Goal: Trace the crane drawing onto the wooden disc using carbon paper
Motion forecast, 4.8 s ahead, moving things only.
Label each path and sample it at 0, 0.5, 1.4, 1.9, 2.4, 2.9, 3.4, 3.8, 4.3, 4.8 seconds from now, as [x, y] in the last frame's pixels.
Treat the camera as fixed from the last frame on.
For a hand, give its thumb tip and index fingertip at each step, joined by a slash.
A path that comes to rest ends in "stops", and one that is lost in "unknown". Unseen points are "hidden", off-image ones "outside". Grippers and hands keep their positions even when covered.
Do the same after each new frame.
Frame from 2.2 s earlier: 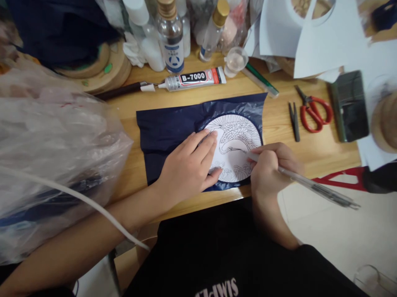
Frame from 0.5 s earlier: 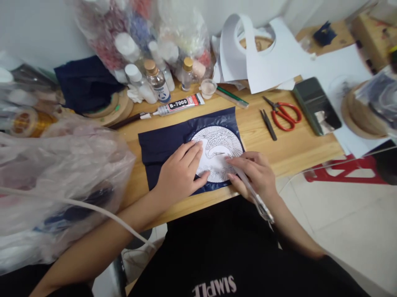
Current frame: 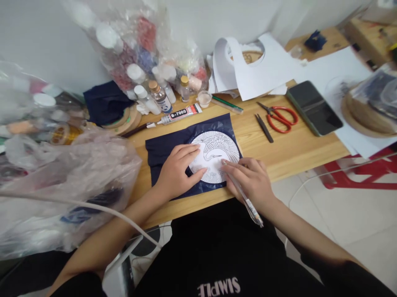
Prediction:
clear ballpoint pen: [245, 199] [245, 197] [251, 184] [290, 169] [284, 171] [284, 155] [283, 156] [281, 161] [281, 161] [274, 146]
left hand: [205, 167]/[204, 152] [189, 152]/[195, 142] [188, 154]/[192, 143] [188, 154]/[192, 143] [192, 158]/[194, 148] [223, 195]/[216, 174] [231, 197]/[221, 174] [231, 196]/[224, 174] [231, 194]/[222, 173] [233, 197]/[218, 172]
right hand: [227, 174]/[222, 169] [228, 174]/[220, 169] [227, 166]/[223, 161] [264, 144]/[258, 142] [261, 145]/[256, 144] [257, 139]/[254, 139] [256, 141]/[252, 140] [255, 144]/[251, 141] [255, 144]/[251, 142] [248, 132]/[244, 131]

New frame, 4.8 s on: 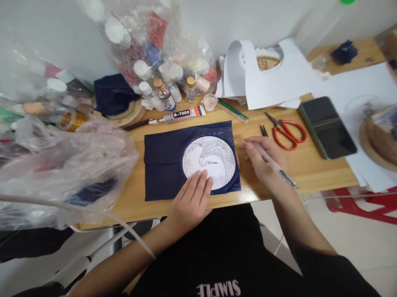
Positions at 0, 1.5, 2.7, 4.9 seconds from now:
clear ballpoint pen: [272, 163] [240, 174] [249, 160] [245, 212]
dark blue carbon paper sheet: [181, 160] [181, 160] [181, 162] [188, 171]
left hand: [220, 207]/[210, 179] [211, 197]/[211, 179] [216, 203]/[210, 179] [214, 203]/[212, 192]
right hand: [246, 144]/[244, 142] [234, 157]/[231, 145] [228, 137]/[229, 137] [223, 197]/[221, 193]

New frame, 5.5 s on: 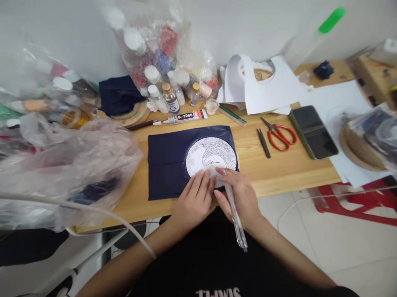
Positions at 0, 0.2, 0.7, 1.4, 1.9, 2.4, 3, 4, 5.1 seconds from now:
clear ballpoint pen: [234, 210] [227, 213] [221, 211] [222, 213] [223, 211] [237, 200] [227, 190] [227, 185] hidden
dark blue carbon paper sheet: [184, 162] [183, 163] [183, 163] [181, 158] [183, 157] [188, 156] [187, 154] [183, 161] [198, 155]
round paper crane drawing: [212, 161] [211, 161] [211, 161] [210, 164] [211, 163] [216, 156] [216, 152] [215, 152] hidden
left hand: [220, 199]/[213, 178] [219, 199]/[212, 179] [219, 203]/[214, 181] [194, 188]/[191, 173] [196, 187]/[190, 173] [206, 181]/[198, 170] [206, 181]/[197, 169] [164, 166]/[150, 147] [212, 180]/[217, 176]
right hand: [217, 190]/[217, 180] [211, 192]/[212, 182] [215, 191]/[209, 181] [214, 190]/[209, 185] [209, 194]/[210, 184] [219, 186]/[220, 176] [213, 167]/[200, 156] [212, 165]/[199, 155] unknown

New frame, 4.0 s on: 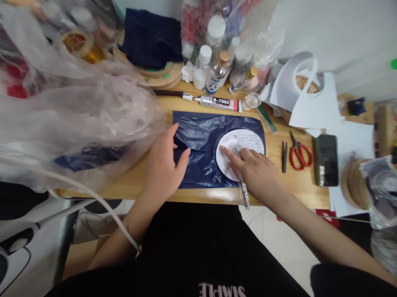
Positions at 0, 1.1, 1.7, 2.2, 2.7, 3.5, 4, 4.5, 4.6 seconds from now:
dark blue carbon paper sheet: [210, 151] [239, 153] [240, 152] [223, 145] [210, 150] [210, 160] stops
left hand: [186, 150]/[179, 124] [251, 185]/[252, 181] [257, 187]/[254, 177] [230, 175]/[229, 157] [187, 149]/[190, 132] [214, 150]/[223, 135] [220, 146]/[229, 132] [230, 146]/[232, 146] [229, 146]/[233, 146]

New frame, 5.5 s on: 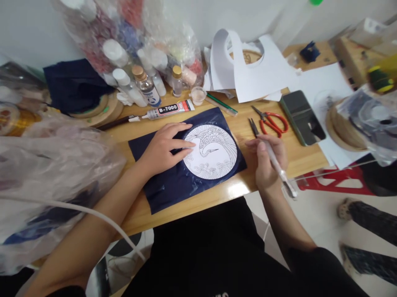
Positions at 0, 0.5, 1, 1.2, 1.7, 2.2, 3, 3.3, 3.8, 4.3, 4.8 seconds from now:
clear ballpoint pen: [277, 166] [248, 209] [244, 210] [245, 209] [236, 209] [239, 207] [248, 179] [225, 156] [219, 158] stops
right hand: [260, 146]/[257, 138] [227, 188]/[220, 181] [227, 190]/[222, 186] [226, 187]/[221, 182] [223, 181]/[216, 178] [225, 182]/[218, 178] [215, 151]/[213, 144] [198, 142]/[190, 147] [196, 149]/[188, 151] stops

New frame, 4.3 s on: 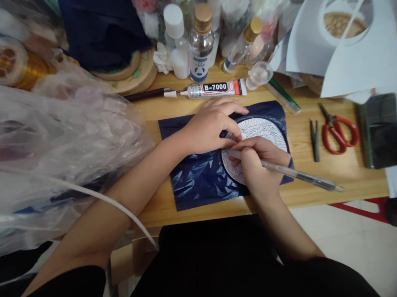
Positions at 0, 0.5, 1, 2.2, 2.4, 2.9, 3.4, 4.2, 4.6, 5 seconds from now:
clear ballpoint pen: [282, 169] [283, 169] [285, 169] [286, 168] [286, 168] [285, 167] [284, 167] [283, 168] [294, 172] [284, 170]
right hand: [243, 148]/[233, 150] [244, 149]/[234, 149] [246, 150]/[235, 151] [247, 151]/[236, 152] [247, 152]/[235, 153] [245, 152]/[234, 152] [247, 151]/[234, 151] [244, 150]/[233, 151] [254, 154]/[241, 151] [246, 151]/[235, 150]

